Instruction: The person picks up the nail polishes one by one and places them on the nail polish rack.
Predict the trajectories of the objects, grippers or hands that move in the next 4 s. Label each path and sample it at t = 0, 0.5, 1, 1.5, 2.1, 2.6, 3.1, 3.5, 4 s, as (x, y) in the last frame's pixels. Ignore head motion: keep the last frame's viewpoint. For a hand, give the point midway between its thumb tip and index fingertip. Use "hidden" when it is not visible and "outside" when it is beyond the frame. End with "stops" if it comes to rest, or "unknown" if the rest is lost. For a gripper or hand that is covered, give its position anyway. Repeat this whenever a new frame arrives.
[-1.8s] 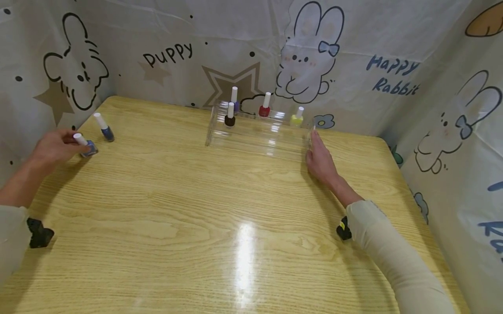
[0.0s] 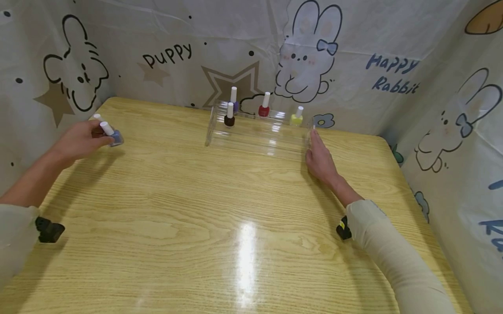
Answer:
light blue nail polish bottle: (112, 134) (132, 129) (151, 126) (175, 127) (214, 124) (239, 129) (253, 122) (263, 119) (267, 119)
left hand: (117, 135) (136, 132) (155, 128) (177, 130) (214, 128) (238, 131) (253, 126) (262, 122) (267, 122)

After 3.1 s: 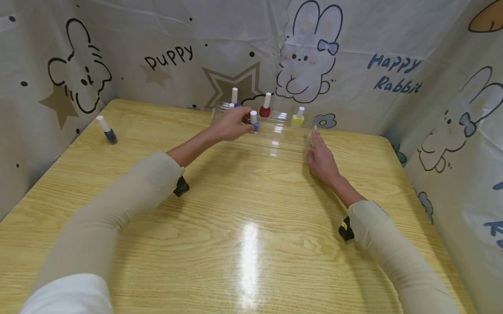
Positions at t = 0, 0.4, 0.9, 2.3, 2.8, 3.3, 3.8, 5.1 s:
light blue nail polish bottle: (254, 123) (263, 120) (268, 119) (265, 126) stops
left hand: (254, 126) (263, 123) (268, 123) (264, 128) (262, 130) (263, 130) (263, 130) (256, 121)

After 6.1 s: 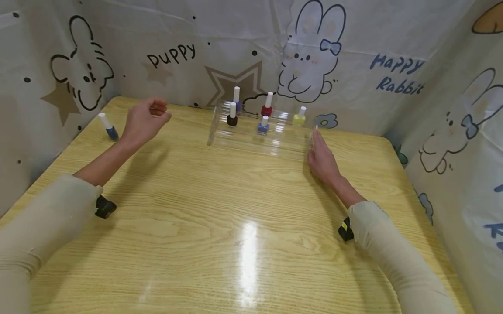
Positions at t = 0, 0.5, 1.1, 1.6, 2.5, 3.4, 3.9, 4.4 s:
dark blue nail polish bottle: (110, 128) (110, 128) (110, 128) (110, 127) (109, 128) (112, 126) (133, 115) (168, 107)
left hand: (172, 111) (125, 114) (105, 117) (111, 125) (114, 132) (116, 131) (138, 120) (171, 113)

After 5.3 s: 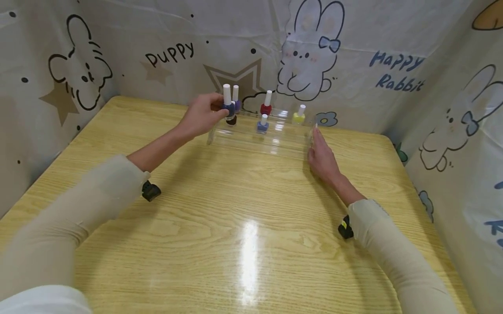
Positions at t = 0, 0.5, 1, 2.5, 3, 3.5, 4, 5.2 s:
dark blue nail polish bottle: (228, 104) (262, 108) (286, 118) (301, 123) (302, 124) stops
left hand: (229, 109) (262, 114) (285, 122) (298, 127) (298, 128) (299, 131) stops

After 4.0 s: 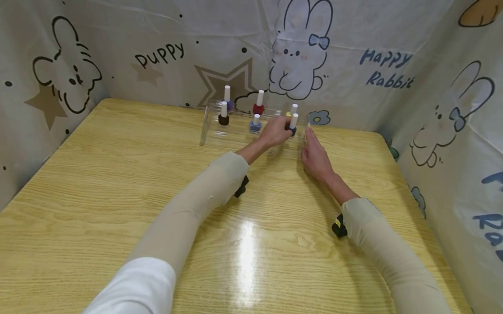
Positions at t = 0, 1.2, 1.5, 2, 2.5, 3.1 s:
left hand: (291, 132) (290, 131) (289, 130) (287, 130) (282, 129) (277, 130)

